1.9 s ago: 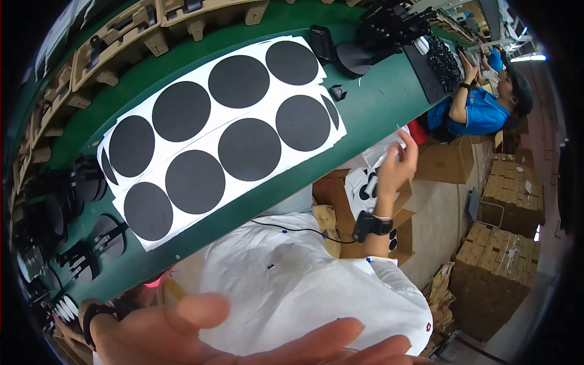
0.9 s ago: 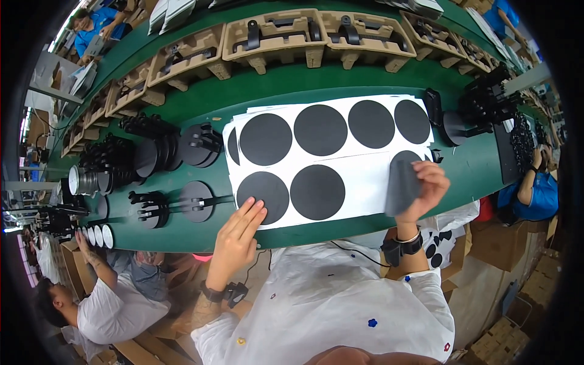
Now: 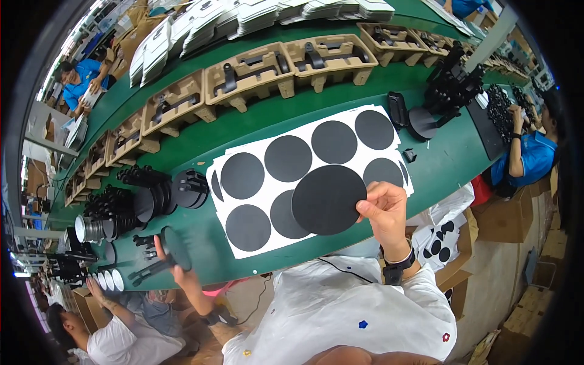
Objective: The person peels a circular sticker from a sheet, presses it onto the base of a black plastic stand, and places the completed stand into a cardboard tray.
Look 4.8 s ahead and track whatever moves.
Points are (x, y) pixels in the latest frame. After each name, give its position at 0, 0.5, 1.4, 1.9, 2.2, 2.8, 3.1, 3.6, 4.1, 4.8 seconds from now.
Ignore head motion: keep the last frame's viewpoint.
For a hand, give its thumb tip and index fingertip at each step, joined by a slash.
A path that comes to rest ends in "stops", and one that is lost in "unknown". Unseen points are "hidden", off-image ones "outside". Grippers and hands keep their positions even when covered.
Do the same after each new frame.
black circular sticker: (328, 199) (301, 238) (348, 202) stops
black plastic stand with round base: (172, 251) (262, 201) (216, 245) (211, 244) (209, 244) (208, 257) (209, 266) (214, 266) (223, 227) (273, 201)
black circular sticker: (374, 130) (374, 130) (374, 130) (374, 130) (374, 130) (374, 130) (374, 130) (368, 153) (396, 132) (314, 204)
left hand: (181, 263)/(157, 234) (214, 252)/(249, 180) (194, 255)/(200, 218) (198, 250)/(204, 215) (198, 247)/(203, 215) (200, 243)/(205, 215) (197, 247)/(204, 219) (192, 248)/(202, 220) (205, 208)/(219, 187) (245, 215)/(292, 152)
right hand: (358, 206)/(364, 202) (346, 241)/(358, 240) (367, 200)/(376, 204) (435, 171)/(441, 176) (430, 170)/(426, 162) (425, 160)/(416, 149) (420, 137)/(409, 126) (381, 132)/(364, 124) (404, 128)/(403, 120) (356, 208)/(368, 203)

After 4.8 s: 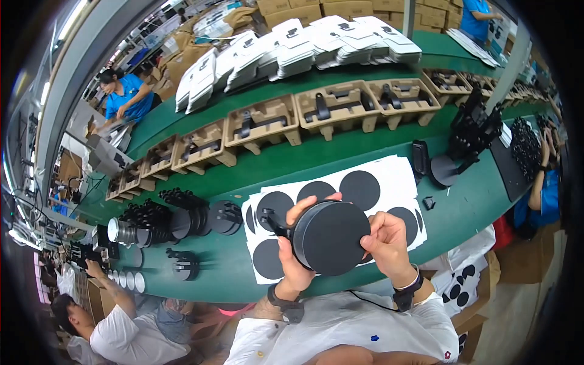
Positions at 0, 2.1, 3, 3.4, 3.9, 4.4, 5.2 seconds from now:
black circular sticker: (363, 238) (363, 238) (363, 238) (363, 238) (363, 238) (373, 235) (500, 283)
black plastic stand with round base: (299, 233) (263, 231) (304, 113) (306, 106) hidden hidden hidden
black circular sticker: (334, 238) (295, 225) hidden hidden hidden hidden hidden
white sheet of black circular stickers: (385, 210) (385, 210) (385, 210) (385, 210) (377, 240) (419, 251) (497, 280)
black plastic stand with round base: (225, 216) (225, 216) (225, 216) (225, 216) (225, 216) (232, 213) (248, 218)
left hand: (276, 236)/(314, 195) (263, 240)/(265, 195) (220, 265)/(215, 253) (219, 245)/(198, 226) (233, 239)/(217, 204) (233, 230)/(224, 199) (255, 233)/(253, 213)
right hand: (361, 240)/(372, 236) (318, 255)/(307, 245) (307, 120)/(320, 110) (362, 221)/(386, 168) (409, 233)/(425, 216) (429, 243)/(428, 239) (511, 306)/(509, 306)

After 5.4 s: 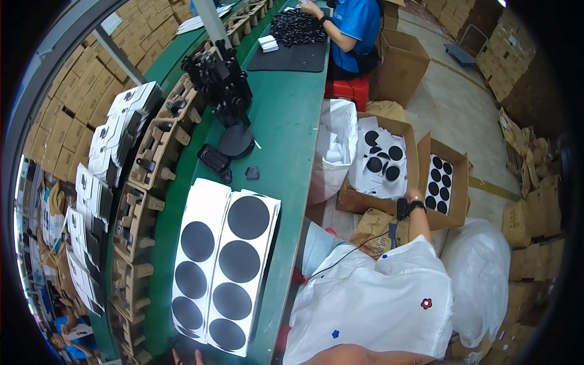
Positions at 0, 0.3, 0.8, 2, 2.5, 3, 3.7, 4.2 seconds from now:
black plastic stand with round base: (187, 349) outside (211, 361) (204, 355) (187, 362) outside outside outside
black circular sticker: (232, 300) (232, 300) (232, 300) (212, 330) (223, 306) (223, 308) (219, 328) (212, 335)
left hand: (200, 350)/(177, 347) outside outside/(189, 352) outside/(176, 350) outside/(165, 325) outside/(166, 328) outside/(164, 342) outside/(164, 352)
right hand: (405, 196)/(408, 194) (361, 153)/(361, 153) (227, 315)/(214, 321) (208, 307)/(205, 303) (218, 315)/(217, 309) (219, 321)/(218, 315) (217, 338)/(217, 330) (208, 320)/(206, 309)

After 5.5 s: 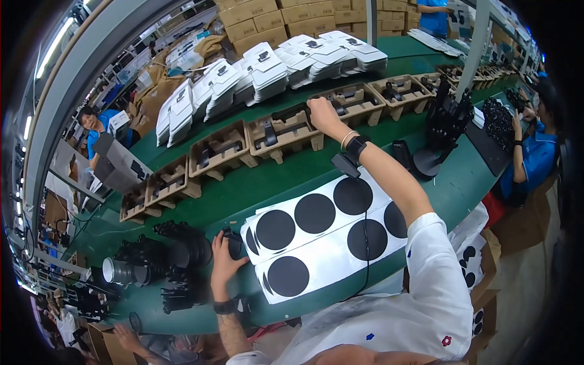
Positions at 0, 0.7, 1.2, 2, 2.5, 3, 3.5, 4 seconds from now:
black plastic stand with round base: (297, 111) (318, 114) (318, 114) (318, 114) hidden hidden hidden hidden
black plastic stand with round base: (233, 244) (216, 259) (285, 279) (294, 275) (288, 260) (279, 269) (268, 278) (255, 274)
black circular sticker: (396, 220) (396, 220) (396, 213) (430, 196) (321, 249) (318, 251) (306, 257) (291, 253)
left hand: (244, 256)/(226, 233) (205, 264)/(199, 240) (257, 280)/(263, 250) (264, 270)/(279, 241) (272, 265)/(291, 218) (265, 279)/(282, 228) (281, 288)/(273, 237) (264, 281)/(259, 240)
right hand: (316, 112)/(314, 111) (365, 181)/(344, 167) (396, 227)/(385, 219) (452, 209)/(454, 204) (357, 253)/(355, 247) (349, 256)/(349, 252) (331, 260)/(330, 254) (324, 244)/(328, 237)

